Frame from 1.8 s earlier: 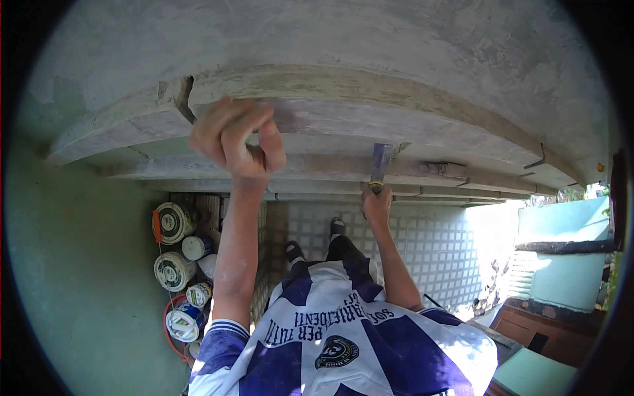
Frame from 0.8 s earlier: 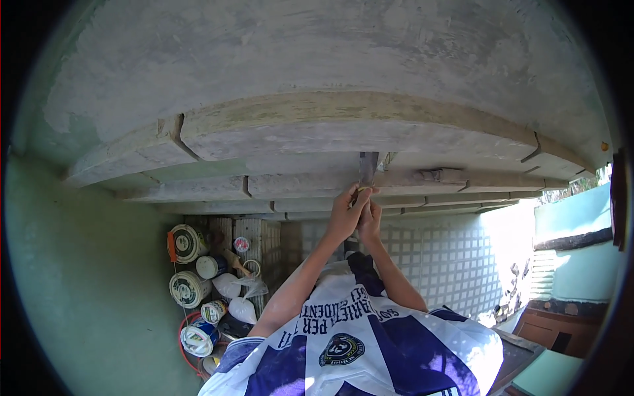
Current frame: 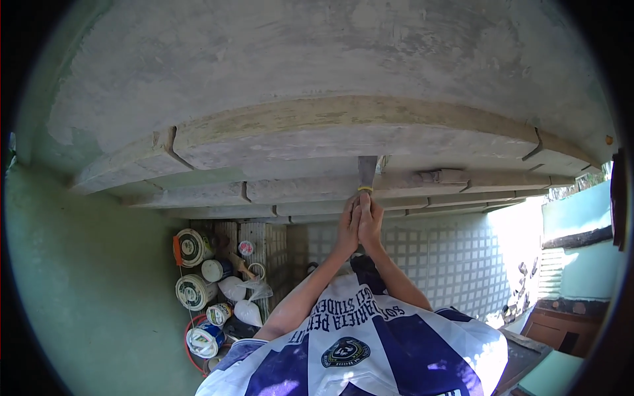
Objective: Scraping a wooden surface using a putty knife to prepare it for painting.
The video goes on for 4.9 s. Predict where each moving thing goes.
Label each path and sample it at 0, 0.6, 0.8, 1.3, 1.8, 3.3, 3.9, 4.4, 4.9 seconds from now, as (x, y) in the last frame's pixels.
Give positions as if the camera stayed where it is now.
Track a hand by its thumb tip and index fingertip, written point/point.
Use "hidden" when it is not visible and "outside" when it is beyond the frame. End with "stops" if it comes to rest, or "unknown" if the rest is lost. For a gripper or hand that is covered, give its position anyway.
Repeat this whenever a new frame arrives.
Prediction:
putty knife with black and yellow handle: (366, 186) (363, 184) (364, 185) (369, 189) (369, 193) (361, 197) (361, 200) (364, 196) (370, 187)
right hand: (363, 196)/(357, 211) (362, 195)/(356, 211) (360, 195)/(356, 212) (367, 198)/(360, 218) (366, 200)/(359, 218) (359, 203)/(353, 222) (360, 207)/(353, 225) (363, 202)/(356, 221) (369, 195)/(361, 218)

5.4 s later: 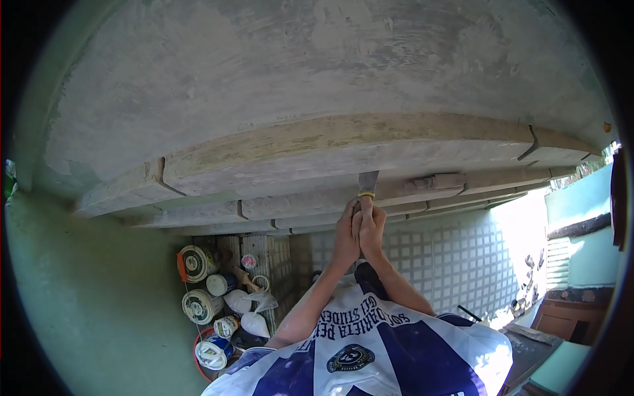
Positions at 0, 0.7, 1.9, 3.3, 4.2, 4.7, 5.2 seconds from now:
putty knife with black and yellow handle: (367, 193) (356, 200) (351, 200) (351, 204) (352, 203) (354, 203) (363, 188)
left hand: (359, 214)/(362, 203) (353, 222)/(355, 211) (347, 221)/(352, 214) (347, 224)/(349, 218) (345, 222)/(349, 215) (347, 223)/(351, 218) (357, 211)/(361, 201)
right hand: (365, 201)/(357, 224) (356, 208)/(350, 230) (352, 208)/(346, 232) (354, 211)/(346, 235) (353, 212)/(344, 232) (356, 212)/(347, 233) (365, 197)/(355, 220)

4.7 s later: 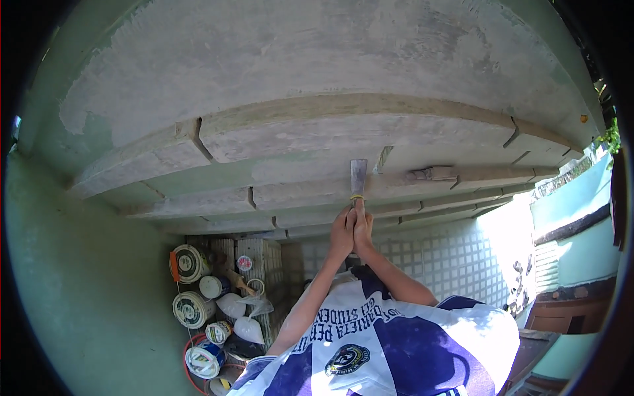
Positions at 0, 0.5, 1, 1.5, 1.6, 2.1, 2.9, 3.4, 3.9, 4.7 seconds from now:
putty knife with black and yellow handle: (358, 194) (369, 177) (366, 171) (370, 182) (370, 184) (368, 177) (367, 175) (368, 177) (374, 180) (377, 181)
left hand: (351, 212)/(354, 209) (363, 197)/(365, 190) (362, 194)/(366, 195) (366, 205)/(368, 197) (363, 203)/(368, 205) (278, 135)/(267, 121) (262, 105)/(265, 106) (264, 108)/(265, 108) (259, 109)/(263, 108) (259, 110)/(262, 110)
right hand: (360, 201)/(351, 223) (371, 183)/(361, 207) (369, 180)/(361, 205) (373, 191)/(364, 214) (371, 192)/(362, 215) (369, 179)/(358, 197) (366, 178)/(358, 194) (367, 178)/(359, 194) (373, 182)/(366, 200) (378, 182)/(369, 198)

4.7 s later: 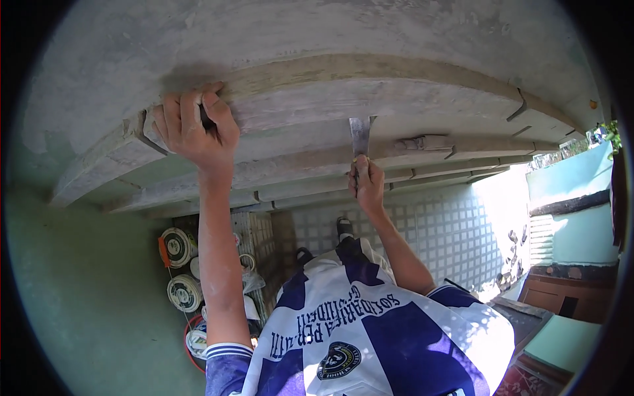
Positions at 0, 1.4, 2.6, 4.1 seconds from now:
left hand: (205, 93)/(212, 90) (219, 88)/(223, 87) (217, 91)/(217, 88) (224, 88)/(222, 89)

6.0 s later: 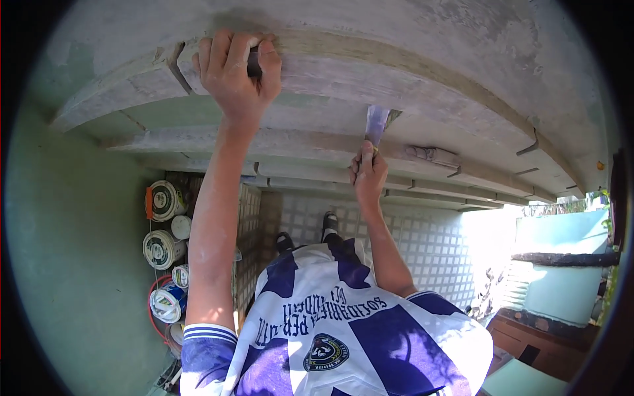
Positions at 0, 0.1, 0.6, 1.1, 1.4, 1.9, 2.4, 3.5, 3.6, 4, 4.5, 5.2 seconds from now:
left hand: (270, 45)/(263, 45) (267, 46)/(260, 47) (265, 47)/(261, 46) (268, 64)/(260, 57) (298, 165)/(290, 158) (301, 198)/(297, 189) (303, 194)/(301, 184) (317, 182)/(316, 170) (318, 185)/(317, 172) (327, 173)/(328, 156) (298, 140)/(294, 123) (271, 48)/(273, 37)

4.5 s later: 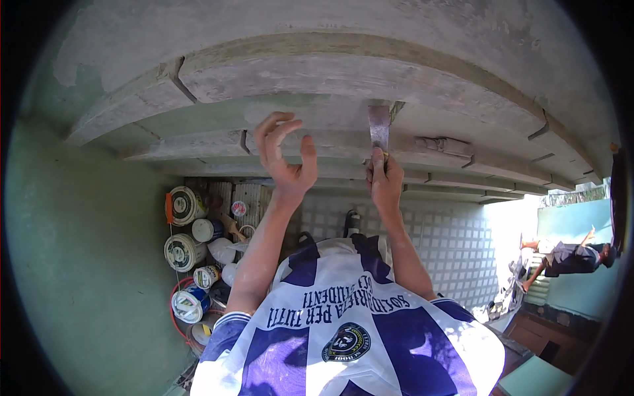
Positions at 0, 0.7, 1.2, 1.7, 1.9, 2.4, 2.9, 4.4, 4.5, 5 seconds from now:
putty knife with black and yellow handle: (380, 147) (376, 139) (385, 144) (374, 140) (374, 142) (385, 129) (393, 144) (366, 141) (367, 131) (371, 121)
left hand: (303, 138)/(296, 122) (265, 52)/(266, 41) (265, 53)/(257, 47) (271, 53)/(262, 45) (274, 52)/(264, 44) (275, 50)/(266, 43) (276, 53)/(267, 47) (352, 129)/(348, 105) (353, 123)/(348, 98) (366, 124)/(354, 104)
right hand: (376, 149)/(371, 169) (369, 138)/(363, 152) (382, 147)/(373, 162) (367, 143)/(362, 157) (369, 145)/(362, 160) (381, 131)/(374, 147) (391, 145)/(380, 160) (374, 173)/(368, 132) (375, 171)/(370, 123) (387, 143)/(367, 110)

